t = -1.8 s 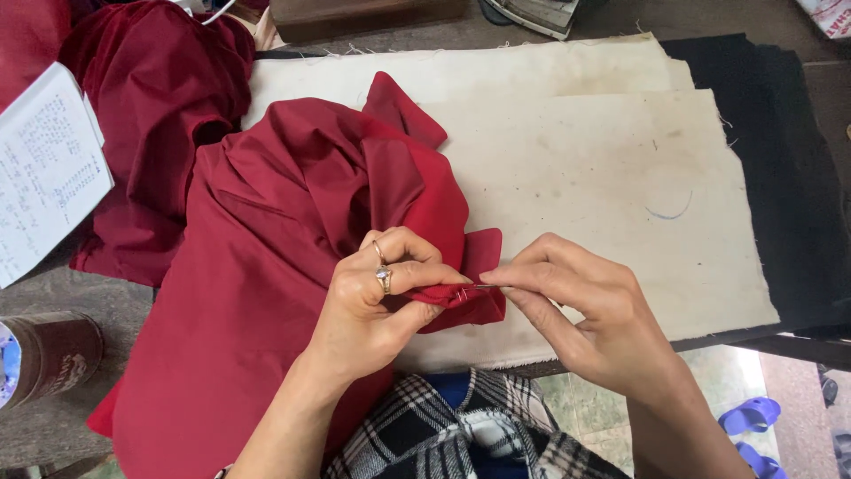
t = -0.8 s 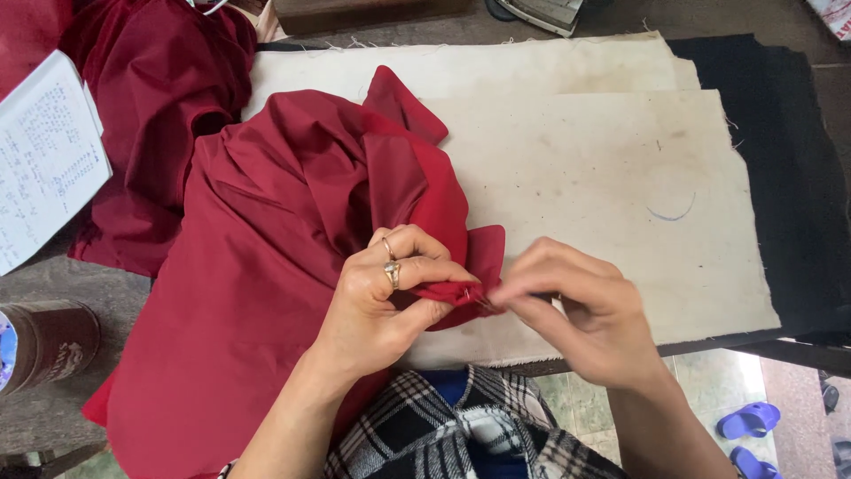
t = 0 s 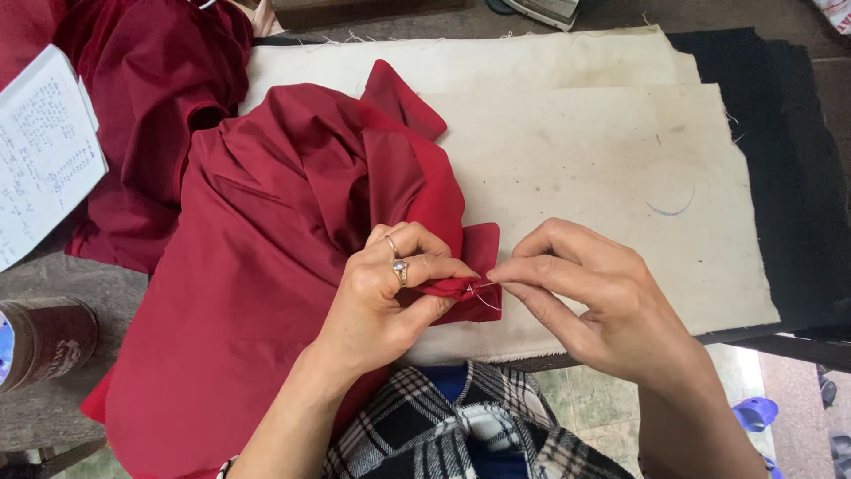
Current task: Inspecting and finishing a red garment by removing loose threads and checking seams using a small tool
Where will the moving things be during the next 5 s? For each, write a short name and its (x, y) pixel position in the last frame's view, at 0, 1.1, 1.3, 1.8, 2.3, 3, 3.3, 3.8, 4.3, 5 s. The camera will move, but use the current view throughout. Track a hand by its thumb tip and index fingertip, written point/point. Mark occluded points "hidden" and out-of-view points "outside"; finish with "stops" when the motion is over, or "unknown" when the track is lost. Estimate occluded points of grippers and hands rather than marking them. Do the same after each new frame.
red lined garment: (289, 259) (292, 254) (292, 254) (294, 252) (309, 236) (315, 243) (305, 251) stops
blue-handled seam ripper: hidden (605, 235) (557, 267) (630, 229) outside (577, 270) (547, 303) (527, 300) (535, 298) (546, 295)
loose white thread: (481, 297) (466, 270) (466, 270) (544, 249) (786, 199) hidden hidden hidden hidden hidden
left hand: (463, 283)/(475, 274) (462, 275)/(469, 265) (471, 280)/(474, 271) (483, 287)/(488, 264) (477, 280)/(475, 267) (480, 266)/(481, 257) (466, 261)/(461, 255) (466, 262)/(463, 255) (469, 272)/(473, 266) (492, 278)/(484, 277)
right hand: (510, 287)/(488, 276) (565, 241)/(562, 228) (497, 283)/(476, 243) (584, 231)/(578, 236) (817, 188)/(820, 194) (573, 278)/(541, 230) (508, 292)/(494, 264) (506, 290)/(492, 276) (496, 281)/(499, 284) (517, 276)/(516, 273)

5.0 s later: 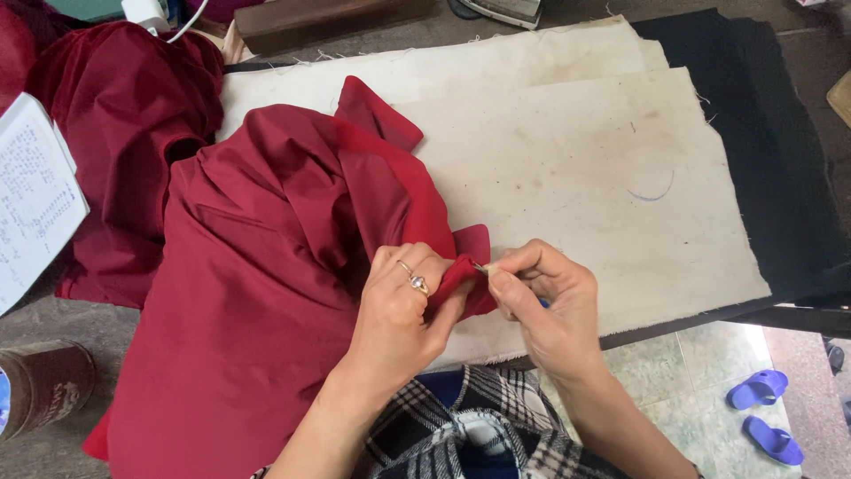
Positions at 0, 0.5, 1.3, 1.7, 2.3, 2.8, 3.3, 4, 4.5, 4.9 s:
blue-handled seam ripper: (525, 291) (547, 288) (520, 305) (517, 302) (531, 292) (520, 290) (535, 254) (571, 242) (530, 262) (548, 277)
left hand: (469, 280)/(461, 279) (450, 279)/(462, 277) (458, 275)/(457, 263) (458, 273)/(460, 266) (466, 283)/(463, 281) (473, 278)/(473, 274) (480, 286)/(469, 291) (470, 309)/(458, 259) (480, 278)/(483, 259) (471, 276)/(464, 264)
right hand: (495, 275)/(494, 272) (503, 277)/(503, 277) (493, 294)/(490, 293) (480, 286)/(474, 279) (488, 284)/(483, 293) (501, 278)/(488, 289) (493, 280)/(486, 249) (518, 254)/(514, 247) (488, 276)/(485, 264) (517, 272)/(497, 266)

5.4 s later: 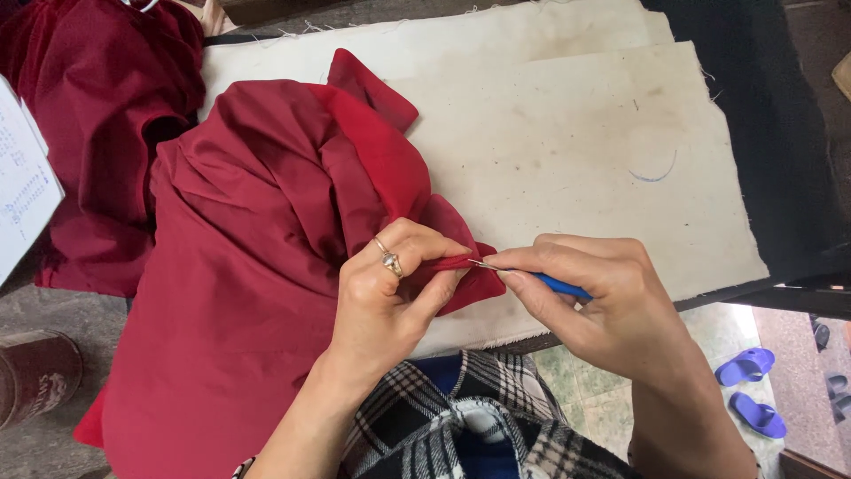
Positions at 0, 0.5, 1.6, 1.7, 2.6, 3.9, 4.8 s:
blue-handled seam ripper: (545, 281) (534, 288) (530, 291) (533, 280) (552, 288) (532, 300) (552, 295)
left hand: (462, 260)/(464, 256) (458, 257)/(464, 249) (465, 277)/(475, 272) (468, 274)/(477, 260) (471, 268)/(471, 261) (468, 280)/(477, 276) (465, 273)/(471, 263)
right hand: (508, 277)/(485, 259) (504, 278)/(494, 269) (492, 291)/(485, 287) (497, 280)/(486, 272) (512, 288)/(486, 269) (498, 294)/(494, 283) (511, 294)/(497, 276)

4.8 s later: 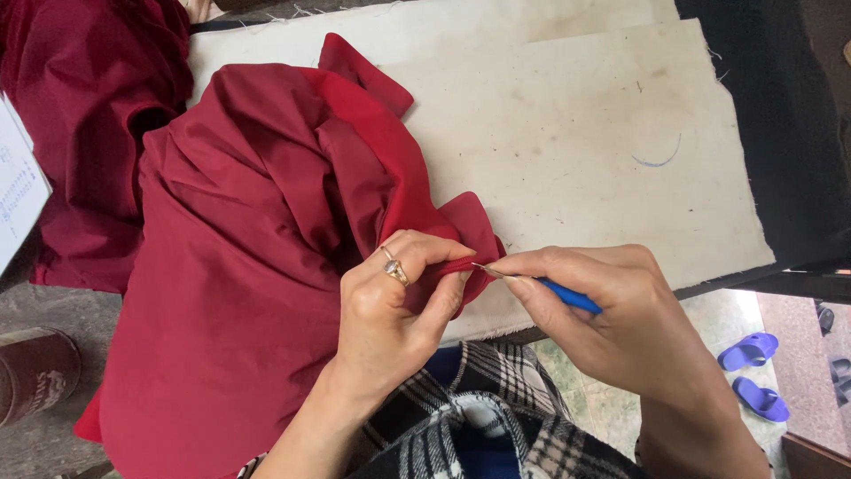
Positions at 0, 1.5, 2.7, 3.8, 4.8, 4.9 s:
blue-handled seam ripper: (552, 289) (539, 289) (585, 256) (529, 286) stops
left hand: (461, 266)/(467, 256) (469, 282)/(476, 284) (429, 262)/(428, 258) (473, 286)/(482, 275) (466, 271)/(449, 267) (460, 268)/(441, 268)
right hand: (509, 287)/(494, 270) (504, 286)/(497, 277) (528, 257)/(515, 239) (499, 277)/(465, 251) (466, 292)/(463, 252) (477, 284)/(464, 275)

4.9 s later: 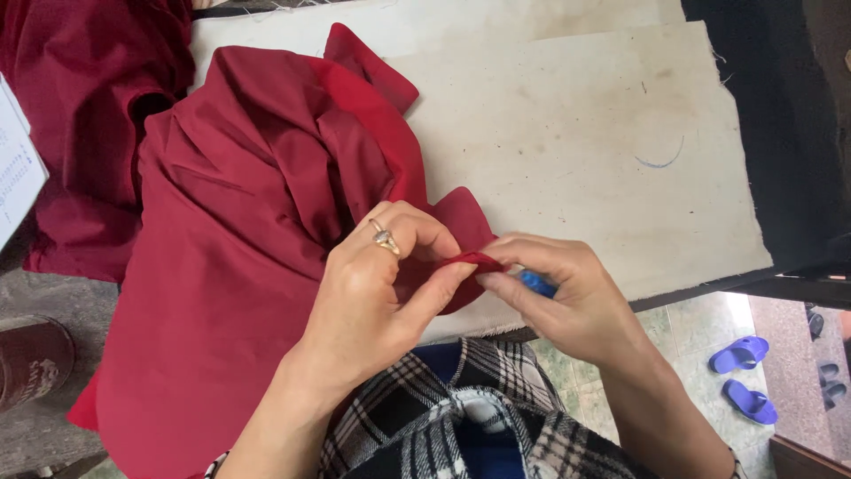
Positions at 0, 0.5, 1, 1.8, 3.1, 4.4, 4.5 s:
red lined garment: (262, 239) (268, 238) (267, 237) (267, 233) (254, 255) (232, 268) (230, 268)
blue-handled seam ripper: (532, 279) (620, 205) (593, 221) (577, 228) (544, 204) (486, 236) (489, 240)
left hand: (468, 263)/(449, 262) (438, 240)/(436, 237) (490, 249)/(484, 248) (436, 236)/(443, 232) (316, 351)/(256, 282) (399, 278)/(438, 249) (399, 271)/(424, 264)
right hand: (483, 280)/(469, 270) (582, 213)/(582, 220) (566, 225)/(555, 223) (540, 234)/(529, 230) (478, 225)/(495, 221) (432, 270)/(422, 237) (432, 270)/(427, 245)

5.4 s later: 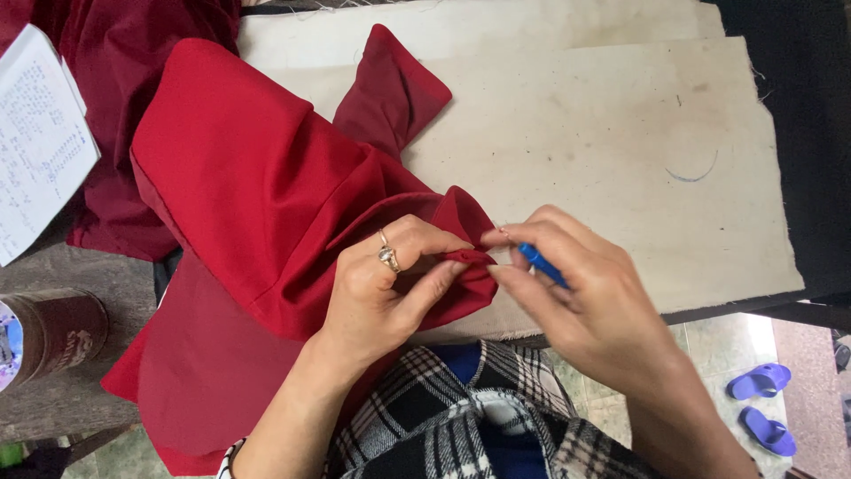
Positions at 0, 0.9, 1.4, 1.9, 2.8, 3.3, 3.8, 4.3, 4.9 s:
blue-handled seam ripper: (536, 259) (527, 287) (563, 296) (540, 292) (570, 293) (558, 293) (568, 293) (569, 287) (534, 287)
left hand: (462, 262)/(469, 250) (471, 258)/(483, 250) (482, 263)/(492, 257) (485, 277)/(492, 266) (480, 270)/(494, 263) (477, 270)/(495, 259) (482, 272)/(497, 259) (488, 271)/(491, 255) (489, 274)/(492, 266)
right hand: (495, 272)/(484, 242) (525, 299)/(515, 277) (518, 288)/(511, 276) (531, 282)/(514, 276) (528, 289)/(523, 282) (531, 295)/(526, 286) (538, 293)/(529, 290) (536, 273)/(521, 276) (535, 273)/(515, 278)

